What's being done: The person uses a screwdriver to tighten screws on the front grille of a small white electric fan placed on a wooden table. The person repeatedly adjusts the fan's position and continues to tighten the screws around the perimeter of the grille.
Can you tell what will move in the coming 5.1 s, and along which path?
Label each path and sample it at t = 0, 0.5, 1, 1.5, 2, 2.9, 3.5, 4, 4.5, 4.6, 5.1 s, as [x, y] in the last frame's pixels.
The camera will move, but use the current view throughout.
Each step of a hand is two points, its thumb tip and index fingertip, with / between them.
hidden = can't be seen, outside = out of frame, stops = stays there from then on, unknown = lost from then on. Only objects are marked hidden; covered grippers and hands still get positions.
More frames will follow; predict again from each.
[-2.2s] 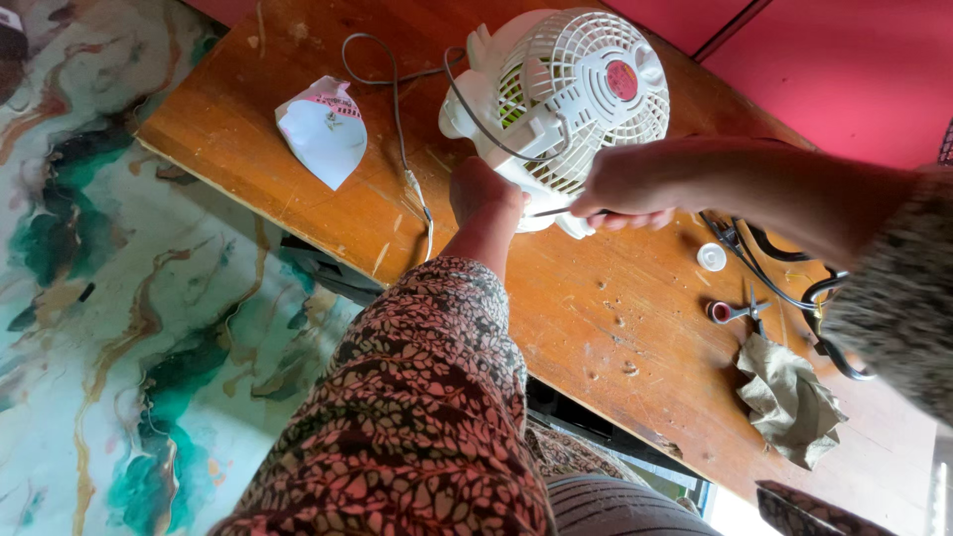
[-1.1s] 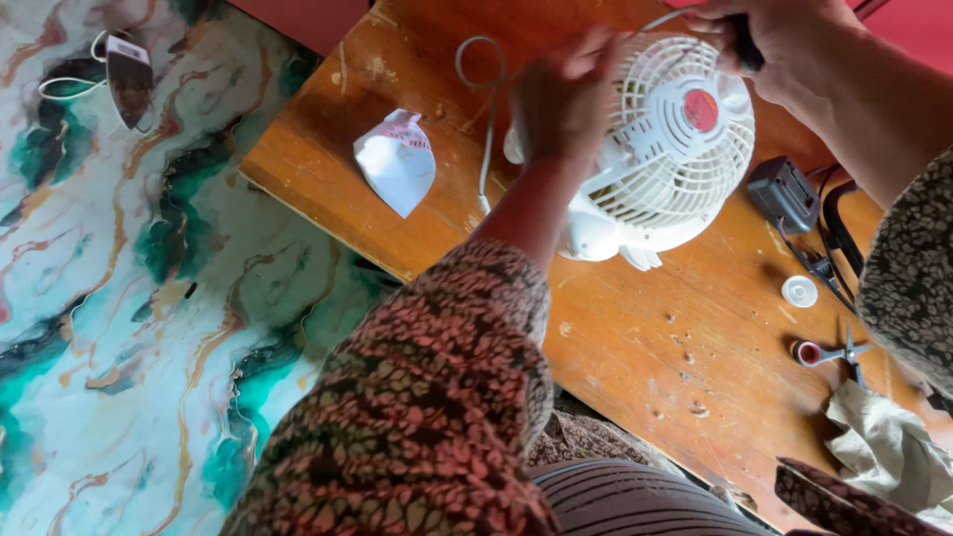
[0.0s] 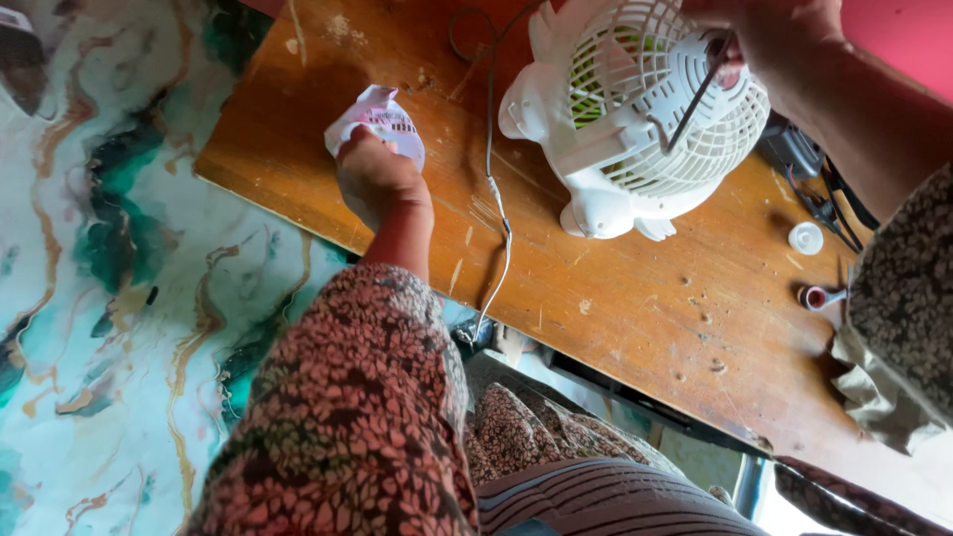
small white electric fan: [640, 112] [632, 129] [649, 124] [658, 118] [654, 118] [637, 104] [634, 111] [635, 99] [628, 81] [636, 75] [630, 74]
black-handled screwdriver: [721, 54] [672, 21] [651, 40] [687, 39] [680, 35] [848, 192] [672, 213] [633, 197] [617, 173] [615, 183] [606, 174]
left hand: [372, 140]/[377, 139] [512, 134]/[514, 127] [548, 180]/[548, 155] [560, 205]/[559, 179] [548, 202]/[524, 185] [570, 185]/[555, 177] [575, 178]/[548, 158] [571, 181]/[552, 168] [563, 170]/[539, 159] [571, 169]/[552, 158] [599, 185]/[598, 175]
right hand: [678, 43]/outside [626, 132]/[665, 9] [632, 148]/[632, 24] [646, 138]/[633, 46] [635, 136]/[626, 52] [812, 227]/[795, 166] [674, 241]/[674, 200] [662, 223]/[624, 184] [633, 192]/[648, 162] [631, 192]/[649, 165] [629, 169]/[614, 170]

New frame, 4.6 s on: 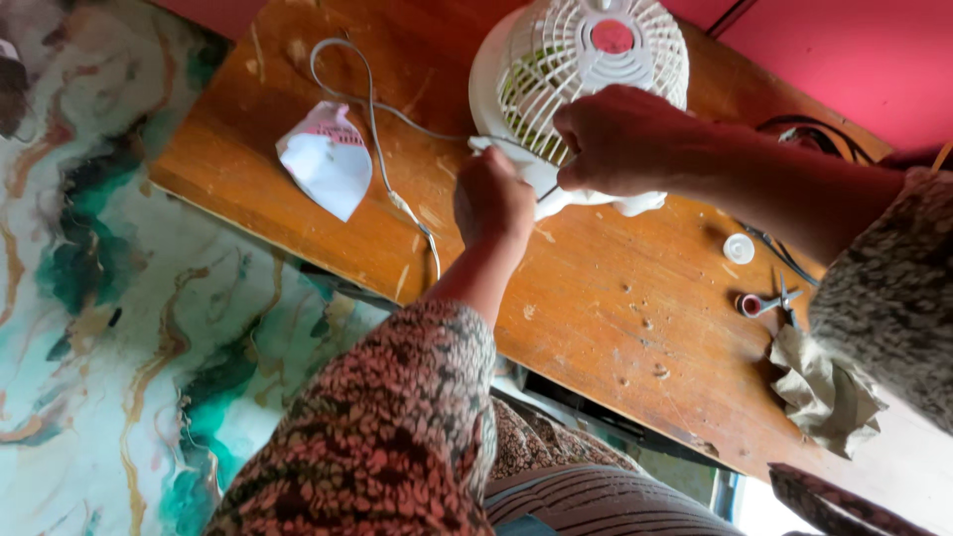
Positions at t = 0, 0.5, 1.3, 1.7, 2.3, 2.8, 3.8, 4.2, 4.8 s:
small white electric fan: [576, 89] [571, 89] [563, 75] [560, 75] [572, 80] [572, 86] [554, 91] [538, 86] [538, 103]
black-handled screwdriver: [560, 182] [551, 174] [538, 159] [542, 156] [550, 159] [561, 151] [559, 151] [561, 151] [570, 185]
left hand: [527, 178]/[509, 169] [554, 190]/[552, 181] [542, 175]/[552, 161] [564, 177]/[550, 162] [568, 183]/[556, 161] [560, 176]/[548, 149] [575, 182]/[559, 155] [573, 176]/[550, 155] [562, 187]/[556, 173]
right hand: [575, 189]/[589, 164] [571, 168]/[558, 170] [551, 145]/[562, 133] [572, 167]/[543, 138] [567, 164]/[547, 148] [584, 155]/[570, 141] [554, 159]/[552, 133] [560, 160]/[562, 139] [572, 172]/[576, 150]

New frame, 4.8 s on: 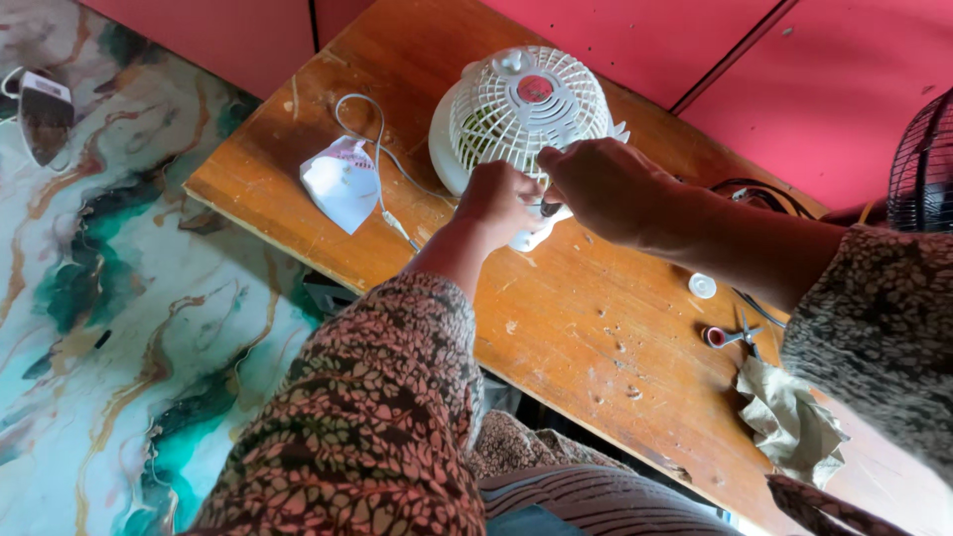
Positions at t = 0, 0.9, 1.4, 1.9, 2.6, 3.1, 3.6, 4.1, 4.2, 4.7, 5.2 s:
small white electric fan: [521, 131] [491, 93] [477, 72] [482, 79] [479, 83] [487, 77] [489, 73] [489, 81] [489, 78] [476, 81] [492, 88]
black-handled screwdriver: [548, 204] [548, 211] [550, 214] [553, 217] [561, 219] [578, 224] hidden hidden hidden [574, 209] [611, 161]
left hand: [539, 213]/[533, 199] [523, 167]/[544, 84] [520, 163]/[540, 72] [516, 162]/[542, 85] [514, 142]/[542, 91] [519, 159]/[549, 88] [519, 139]/[552, 90] [516, 131]/[552, 97] [519, 137]/[554, 93] [513, 164]/[541, 92] [498, 147]/[520, 63]
right hand: [550, 190]/[555, 171] [543, 207]/[574, 209] [562, 208]/[568, 203] [574, 216]/[581, 218] [568, 230]/[589, 224] [563, 211]/[574, 227] [570, 206]/[573, 206] [571, 220]/[571, 213] [574, 220]/[580, 214] [570, 198]/[584, 219] [617, 182]/[624, 167]

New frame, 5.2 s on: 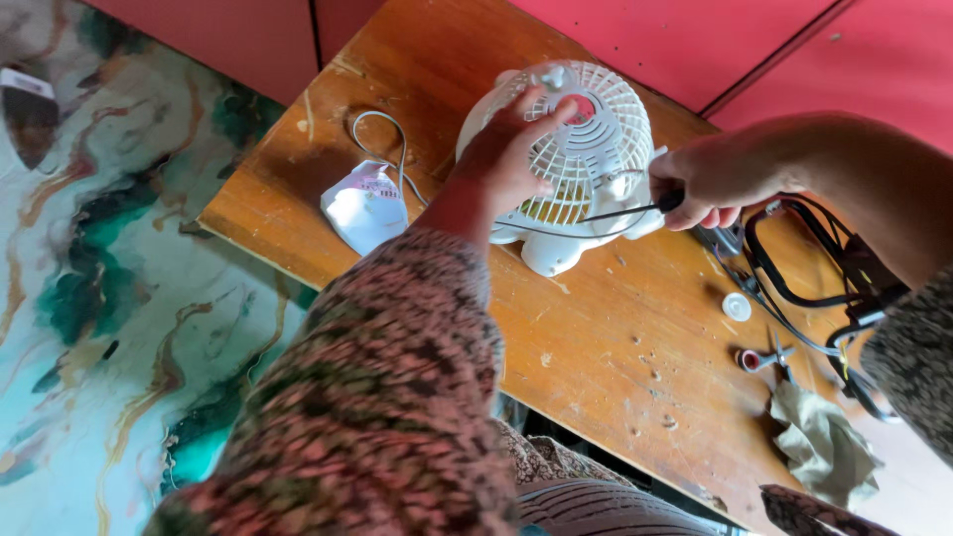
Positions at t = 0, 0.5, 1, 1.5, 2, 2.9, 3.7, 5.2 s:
small white electric fan: [558, 152] [594, 160] [594, 160] [594, 160] [594, 160] [560, 172] [560, 165] [554, 170]
black-handled screwdriver: [655, 204] [537, 207] [512, 217] [532, 245] [549, 219] [658, 185] [654, 183] [594, 232]
left hand: [542, 181]/[567, 105] [348, 224]/[345, 221] [396, 212]/[399, 201] [402, 210]/[406, 207] [462, 213]/[462, 203] [510, 215]/[494, 201] [513, 219]/[497, 211] [491, 233]/[488, 213]
right hand: [662, 227]/[666, 209] [529, 239]/[528, 236] [496, 241]/[499, 244] [517, 266]/[518, 272] [548, 227]/[551, 217] [624, 205]/[652, 188] [618, 204]/[646, 184] [600, 247]/[598, 226]

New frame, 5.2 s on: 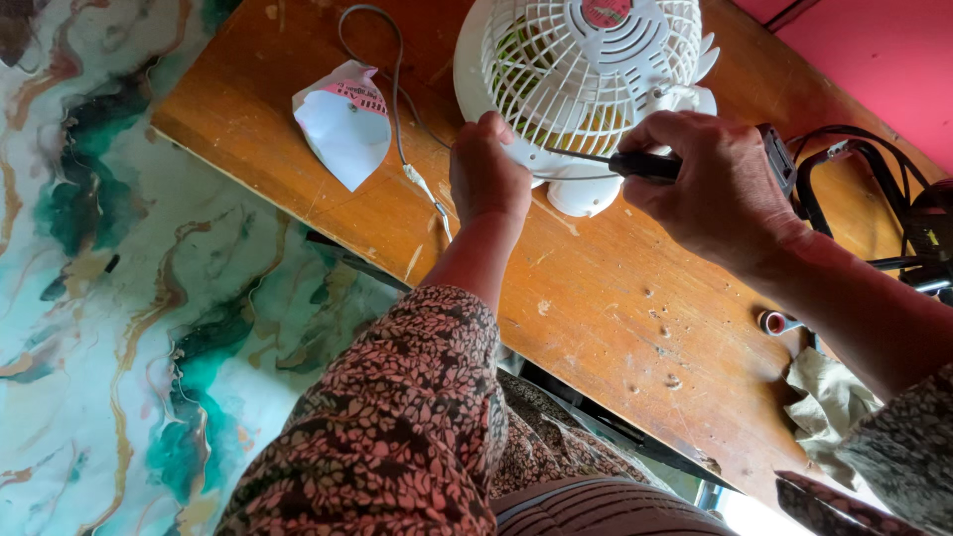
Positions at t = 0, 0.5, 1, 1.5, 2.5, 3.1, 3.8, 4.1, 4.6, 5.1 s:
small white electric fan: [581, 82] [576, 75] [567, 66] [563, 65] [598, 47] [615, 47] [594, 41] [602, 31] [591, 45] [594, 49]
black-handled screwdriver: [621, 162] [596, 147] [558, 99] [562, 96] [525, 65] hidden hidden hidden [563, 29] [562, 42]
left hand: [507, 162]/[506, 139] [512, 157]/[512, 136] [510, 158]/[517, 155] [509, 158]/[510, 143] [506, 100]/[532, 55] [557, 28]/[519, 31] [566, 24]/outside [571, 11]/[573, 0] [566, 34]/outside [565, 57]/[541, 0]
right hand: [626, 180]/[626, 155] [608, 165]/[598, 135] [551, 108]/[571, 91] [554, 121]/[558, 88] [539, 80]/[541, 44] [523, 65]/outside [578, 96]/outside [580, 81]/outside [559, 41]/[560, 21] [559, 66]/[542, 6]

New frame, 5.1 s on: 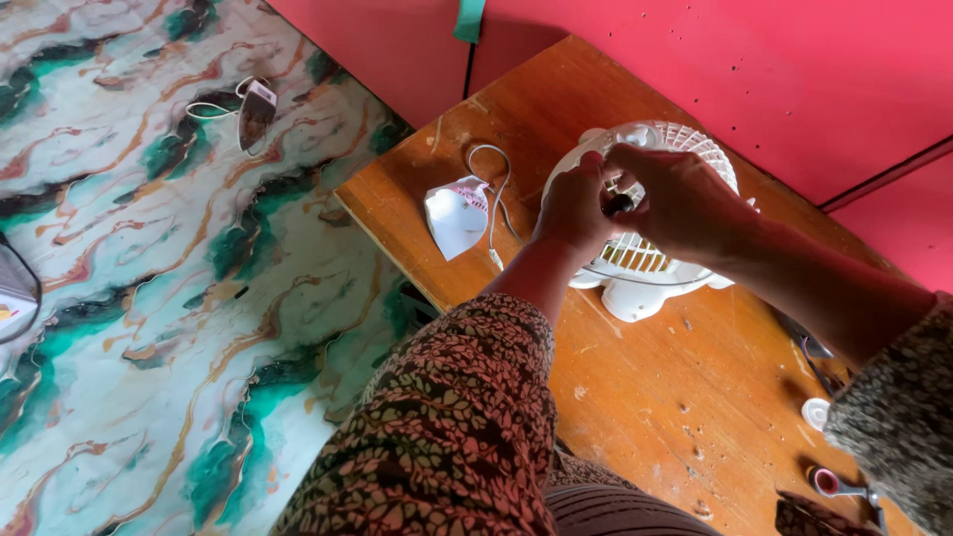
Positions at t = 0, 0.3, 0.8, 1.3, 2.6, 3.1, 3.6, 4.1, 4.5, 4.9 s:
black-handled screwdriver: [618, 203] [617, 202] [605, 230] [611, 234] [606, 235] [607, 249] stops
left hand: [619, 216]/[605, 174] [619, 212]/[617, 165] [573, 223]/[598, 199] [572, 225]/[607, 204] [558, 226]/[609, 195] [547, 226]/[609, 200] [553, 226]/[620, 199] [556, 226]/[620, 193] [557, 227]/[621, 195] [548, 243]/[617, 195]
right hand: [614, 218]/[605, 177] [614, 213]/[595, 186] [603, 232]/[591, 203] [614, 239]/[619, 210] [620, 239]/[598, 203] [616, 245]/[604, 193] [623, 235]/[662, 243] [613, 239]/[642, 239] [620, 256]/[640, 237] [626, 255]/[610, 241]

